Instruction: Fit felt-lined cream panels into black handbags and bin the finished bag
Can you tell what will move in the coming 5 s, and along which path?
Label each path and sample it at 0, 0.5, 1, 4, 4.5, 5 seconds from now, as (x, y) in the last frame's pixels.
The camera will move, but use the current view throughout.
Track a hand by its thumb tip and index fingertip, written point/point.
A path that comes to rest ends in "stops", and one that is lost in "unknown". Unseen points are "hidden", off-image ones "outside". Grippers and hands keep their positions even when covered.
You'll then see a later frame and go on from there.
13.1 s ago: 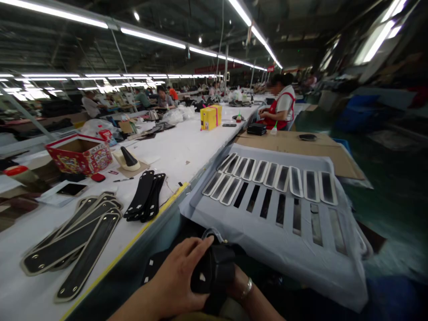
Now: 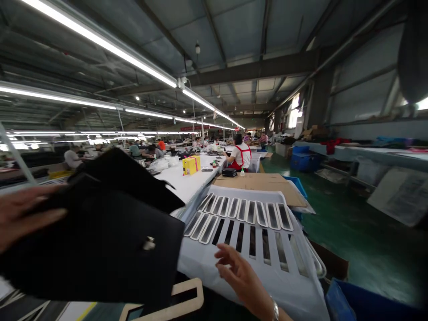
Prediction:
black handbag with cream lining: hidden (186, 261) (191, 269) outside (176, 263) (259, 259)
right hand: (219, 265)/(217, 248) (227, 274)/(225, 277) (235, 253)/(234, 264) (138, 320)/(149, 300) (212, 237)/(206, 244) (299, 261)/(286, 257)

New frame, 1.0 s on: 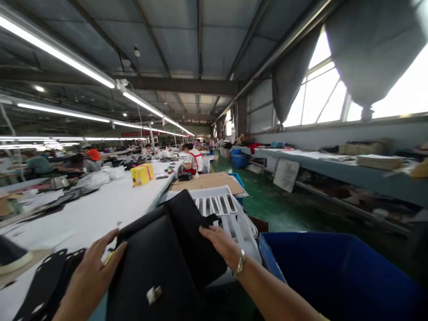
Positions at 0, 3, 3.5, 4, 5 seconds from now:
black handbag with cream lining: (164, 259) outside (146, 267) (217, 233) (195, 287)
cream slotted panel: (141, 303) (141, 303) (141, 303) outside (161, 296)
right hand: (199, 229)/(199, 239) outside/(121, 312) (178, 230)/(173, 237) (239, 223)/(232, 223) (205, 246)/(200, 243)

